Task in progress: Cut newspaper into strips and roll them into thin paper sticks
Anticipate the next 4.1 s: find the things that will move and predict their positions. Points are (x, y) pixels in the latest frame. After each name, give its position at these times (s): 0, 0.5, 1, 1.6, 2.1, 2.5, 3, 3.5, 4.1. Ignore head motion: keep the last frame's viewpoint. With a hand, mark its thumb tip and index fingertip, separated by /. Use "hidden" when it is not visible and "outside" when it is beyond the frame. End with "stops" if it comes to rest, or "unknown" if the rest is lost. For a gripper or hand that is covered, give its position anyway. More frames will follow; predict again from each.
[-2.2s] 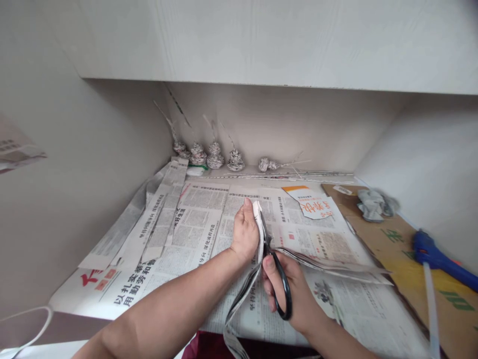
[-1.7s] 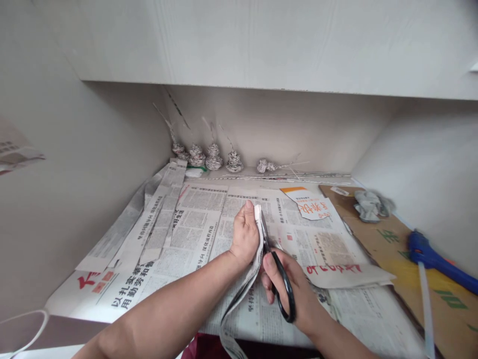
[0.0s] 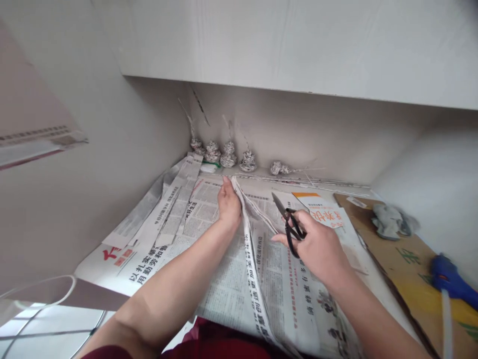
black-handled scissors: (289, 220) (294, 224) (299, 226) (276, 236) (291, 228) (297, 226) (290, 227) stops
folded newspaper strip with black headline: (252, 274) (251, 265) (251, 269) (266, 264) (275, 255) (277, 247) (280, 245) (281, 245) (277, 235)
folded newspaper strip with red handwriting: (270, 225) (277, 224) (273, 226) (306, 241) stops
left hand: (226, 176)/(240, 186) (218, 176)/(231, 181) (214, 176)/(227, 180) (233, 176)/(239, 184) (277, 208)/(276, 206) (272, 202)/(272, 195) (270, 201)/(271, 192) (270, 205)/(278, 188) (262, 195)/(272, 179)
right hand: (277, 233)/(288, 227) (286, 235)/(290, 233) (281, 235)/(290, 233) (265, 242)/(271, 240) (276, 236)/(284, 231) (277, 236)/(287, 231) (279, 231)/(282, 233) (275, 235)/(281, 237) (276, 234)/(281, 237)

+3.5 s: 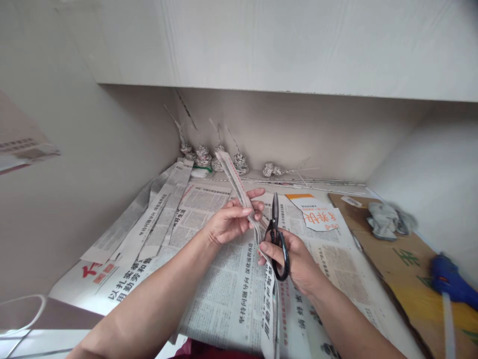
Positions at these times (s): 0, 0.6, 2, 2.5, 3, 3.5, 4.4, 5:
black-handled scissors: (275, 234) (275, 234) (281, 228) (259, 258) (258, 257) (258, 257) (268, 248) (305, 294)
folded newspaper strip with black headline: (266, 254) (262, 243) (247, 213) (229, 196) (233, 197) (231, 197) (244, 205) (267, 220)
left hand: (253, 212)/(263, 192) (246, 201)/(257, 183) (254, 204)/(256, 207) (229, 184)/(232, 186) (230, 184)/(233, 188) (227, 184)/(231, 187) (242, 192)/(247, 205) (275, 224)/(282, 230)
right hand: (260, 244)/(269, 244) (260, 242)/(268, 244) (271, 231)/(271, 241) (263, 260)/(255, 276) (253, 258)/(250, 274) (251, 259)/(250, 274) (270, 245)/(257, 264) (307, 293)/(285, 312)

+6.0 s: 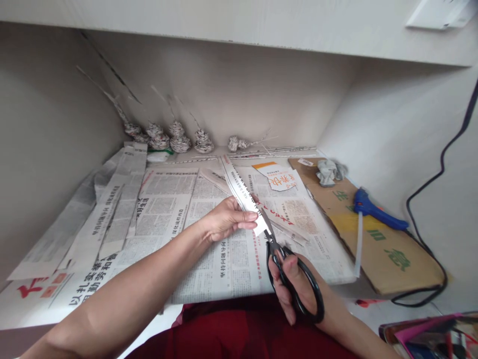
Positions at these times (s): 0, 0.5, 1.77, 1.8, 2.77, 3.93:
black-handled scissors: (277, 253) (284, 263) (290, 269) (290, 269) (288, 266) (285, 265)
folded newspaper strip with black headline: (243, 195) (246, 203) (255, 213) (257, 216) (264, 229) (263, 237)
left hand: (259, 218)/(259, 205) (256, 213)/(255, 203) (257, 215)/(255, 205) (257, 216)/(255, 206) (264, 229)/(266, 216) (261, 221)/(259, 206)
right hand: (284, 255)/(273, 277) (285, 264)/(286, 291) (288, 265)/(286, 294) (289, 265)/(285, 294) (284, 262)/(282, 287) (285, 263)/(286, 292)

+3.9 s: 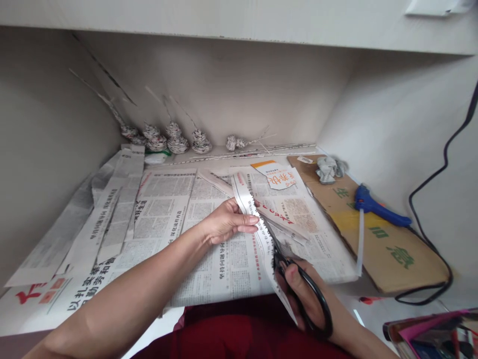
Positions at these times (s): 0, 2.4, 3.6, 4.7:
folded newspaper strip with black headline: (262, 237) (267, 246) (268, 250) (267, 251)
right hand: (284, 264)/(286, 293) (280, 255)/(285, 284) (284, 255)/(275, 282) unknown

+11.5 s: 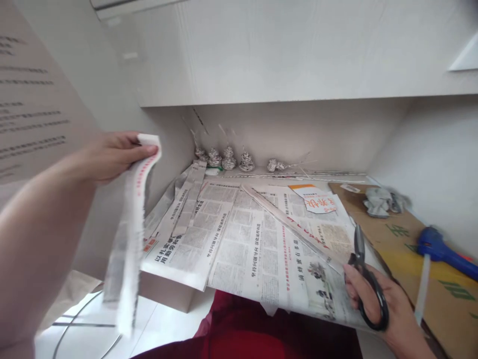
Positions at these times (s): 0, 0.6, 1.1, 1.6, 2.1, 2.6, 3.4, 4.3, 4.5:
black-handled scissors: hidden (356, 270) (367, 273) (393, 274) (369, 277) (353, 275) (343, 311) (323, 299) (309, 301)
folded newspaper strip with black headline: (131, 224) (186, 205) (193, 207) stops
folded newspaper strip with red handwriting: (297, 228) (297, 228) (299, 228) (300, 233) (296, 237) (291, 246) (288, 250) (287, 227) (286, 226)
left hand: (162, 154)/(166, 160) (213, 164)/(212, 158) (285, 223)/(294, 213) (305, 231)/(308, 233) (296, 235)/(303, 233) (293, 243)/(300, 242) (288, 243)/(294, 248) (292, 223)/(290, 226) (288, 219)/(289, 226)

